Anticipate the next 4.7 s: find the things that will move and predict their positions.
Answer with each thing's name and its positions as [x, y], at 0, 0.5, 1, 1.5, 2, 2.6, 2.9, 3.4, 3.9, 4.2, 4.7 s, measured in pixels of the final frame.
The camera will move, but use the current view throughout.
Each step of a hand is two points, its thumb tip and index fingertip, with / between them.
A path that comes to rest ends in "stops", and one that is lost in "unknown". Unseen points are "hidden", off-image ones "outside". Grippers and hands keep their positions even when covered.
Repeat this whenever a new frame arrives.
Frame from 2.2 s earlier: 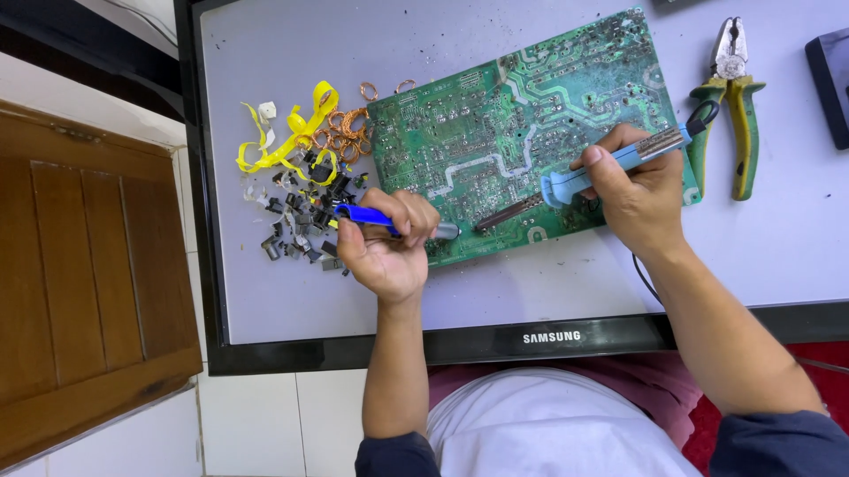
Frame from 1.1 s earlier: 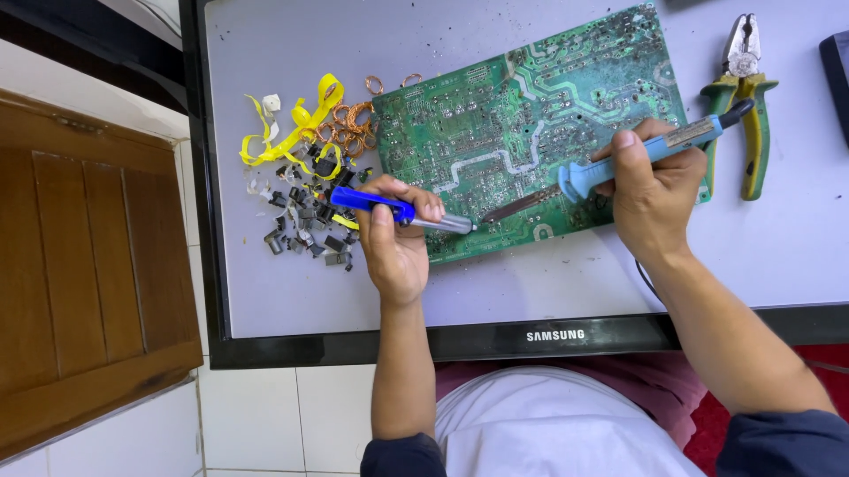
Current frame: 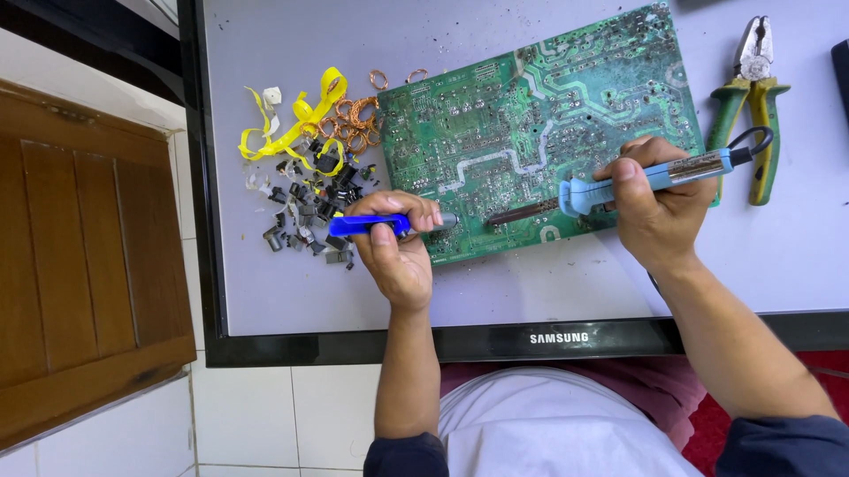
light blue soldering iron: [598, 192] [600, 197] [600, 197] [571, 207] [506, 207] [612, 148] [595, 172] [564, 209] [621, 169] stops
blue and silver desoldering pump: [397, 224] [399, 226] [399, 226] [399, 225] [394, 223] [391, 225] [390, 224] [390, 221] [424, 226] [436, 222] [398, 226]
left hand: [382, 226]/[396, 213] [385, 227]/[400, 215] [385, 227]/[401, 214] [382, 226]/[399, 213] [371, 224]/[395, 207] [376, 226]/[390, 215] [375, 226]/[389, 214] [376, 224]/[390, 213] [454, 225]/[435, 210] [465, 223]/[452, 212] [366, 257]/[407, 222]
right hand: [622, 159]/[625, 186] [622, 165]/[622, 193] [620, 166]/[621, 195] [580, 176]/[591, 204] [459, 198]/[500, 208] [640, 101]/[624, 133] [623, 125]/[604, 161] [576, 178]/[582, 198] [656, 122]/[649, 156] [653, 124]/[637, 156] [656, 128]/[637, 159]

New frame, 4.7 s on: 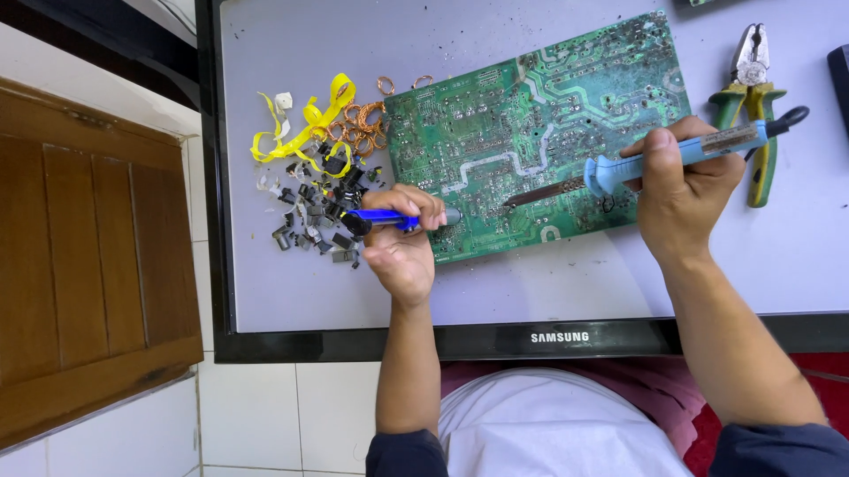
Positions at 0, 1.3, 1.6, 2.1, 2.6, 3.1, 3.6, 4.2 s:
light blue soldering iron: [624, 168] [610, 174] [617, 181] [747, 141] [795, 107] [620, 193] stops
blue and silver desoldering pump: [403, 220] [429, 212] [423, 197] [406, 211] [415, 210] [406, 214] stops
left hand: [373, 248]/[412, 217] [431, 215]/[455, 215] [430, 207]/[450, 196] [402, 212]/[420, 208] [411, 213]/[435, 211] [404, 215]/[423, 212] stops
right hand: [654, 128]/[636, 158] [610, 161]/[631, 164] [619, 162]/[634, 171] [789, 121]/[786, 130] [780, 116]/[794, 135] [634, 166]/[646, 190] [637, 170]/[650, 193] [629, 172]/[644, 197]

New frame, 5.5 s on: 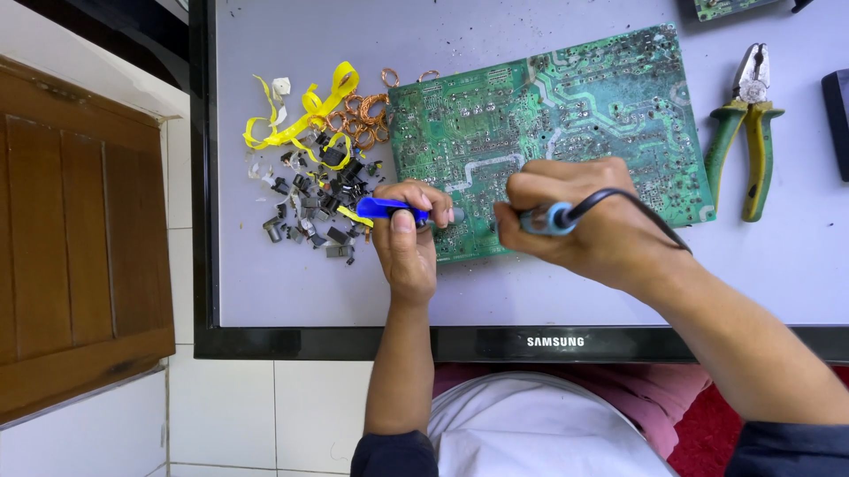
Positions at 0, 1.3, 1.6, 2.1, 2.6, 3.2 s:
light blue soldering iron: [547, 220] [643, 194] [642, 195] [625, 208] [617, 208] [624, 205]
blue and silver desoldering pump: [410, 212] [435, 225] [444, 219] [429, 211] [421, 220] [423, 216]
left hand: [405, 212]/[423, 209] [426, 224]/[443, 220] [465, 226]/[459, 212] [455, 207]/[444, 197] [404, 247]/[432, 215] [395, 242]/[437, 214]
right hand: [502, 205]/[540, 221] [661, 158]/[672, 193] [660, 160]/[670, 192] [641, 177]/[641, 200] [632, 181]/[636, 201] [639, 181]/[645, 204]

